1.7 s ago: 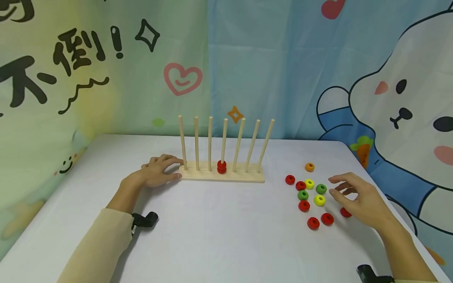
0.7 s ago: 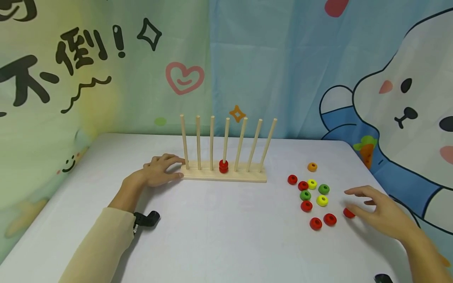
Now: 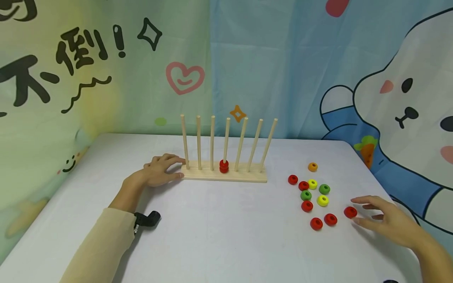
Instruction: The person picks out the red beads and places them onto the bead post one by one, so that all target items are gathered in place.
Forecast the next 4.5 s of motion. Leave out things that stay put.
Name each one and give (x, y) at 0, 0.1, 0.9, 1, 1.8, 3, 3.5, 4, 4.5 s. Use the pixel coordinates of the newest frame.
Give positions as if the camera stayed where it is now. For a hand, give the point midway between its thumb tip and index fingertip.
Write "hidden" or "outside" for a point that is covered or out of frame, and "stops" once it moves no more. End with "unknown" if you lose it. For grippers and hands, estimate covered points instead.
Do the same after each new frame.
red bead: (350, 212) (350, 212) (350, 212) (350, 212) (352, 204) (339, 189) (330, 185) (320, 181) (311, 177)
right hand: (352, 209) (354, 210) (353, 212) (352, 212) (348, 205) (335, 189) (327, 186) (318, 182) (310, 178)

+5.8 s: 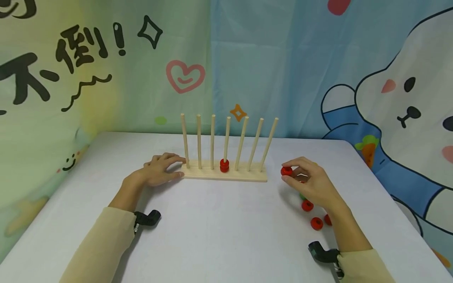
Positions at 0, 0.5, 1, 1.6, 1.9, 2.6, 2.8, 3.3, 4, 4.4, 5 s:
red bead: (287, 171) (277, 170) (270, 168) (259, 167) (254, 167) (237, 164) (233, 160) (232, 153) (226, 132) (228, 124) (227, 116)
right hand: (286, 172) (277, 171) (271, 170) (260, 169) (255, 168) (240, 166) (236, 162) (234, 155) (229, 134) (230, 126) (230, 118)

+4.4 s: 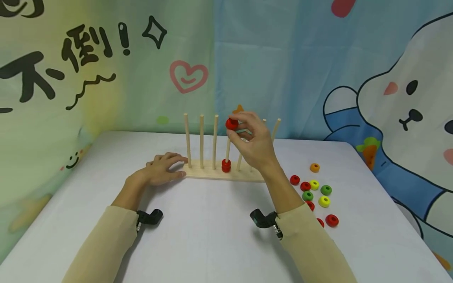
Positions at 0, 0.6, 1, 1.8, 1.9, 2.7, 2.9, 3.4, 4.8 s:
red bead: (231, 124) (231, 117) (231, 117) (226, 159) stops
right hand: (233, 126) (233, 118) (233, 117) (236, 125) (236, 126) (242, 142) (245, 145) (254, 159) (278, 174)

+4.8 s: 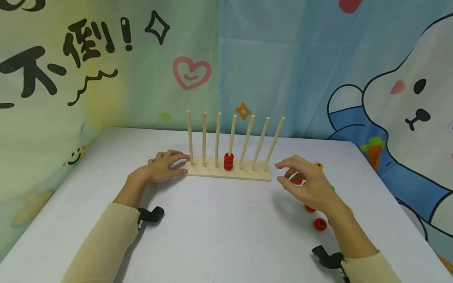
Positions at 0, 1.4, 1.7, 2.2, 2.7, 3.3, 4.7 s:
right hand: (281, 173) (315, 189) (320, 193) (331, 200) (336, 208) (343, 217) (338, 218)

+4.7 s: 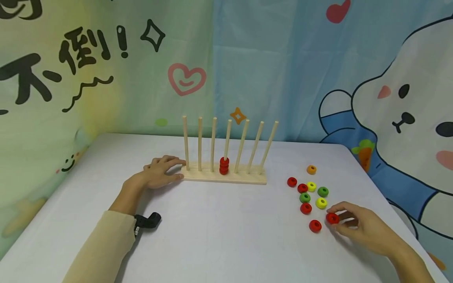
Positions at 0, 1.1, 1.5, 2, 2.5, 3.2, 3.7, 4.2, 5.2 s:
red bead: (332, 219) (323, 202) (317, 200) (306, 196) (299, 189) (286, 182) (277, 181) (268, 176) (247, 168)
right hand: (332, 219) (320, 204) (315, 202) (305, 198) (297, 191) (286, 184) (278, 181) (269, 177) (249, 168)

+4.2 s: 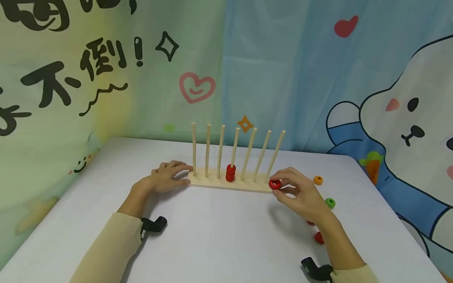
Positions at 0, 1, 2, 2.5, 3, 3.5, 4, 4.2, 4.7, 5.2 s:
red bead: (275, 184) (254, 174) (240, 153) (241, 137) (241, 129) (238, 128) (232, 163) stops
right hand: (276, 185) (255, 175) (242, 155) (243, 139) (242, 132) (240, 130) (243, 132) (245, 136) (250, 151) (270, 164)

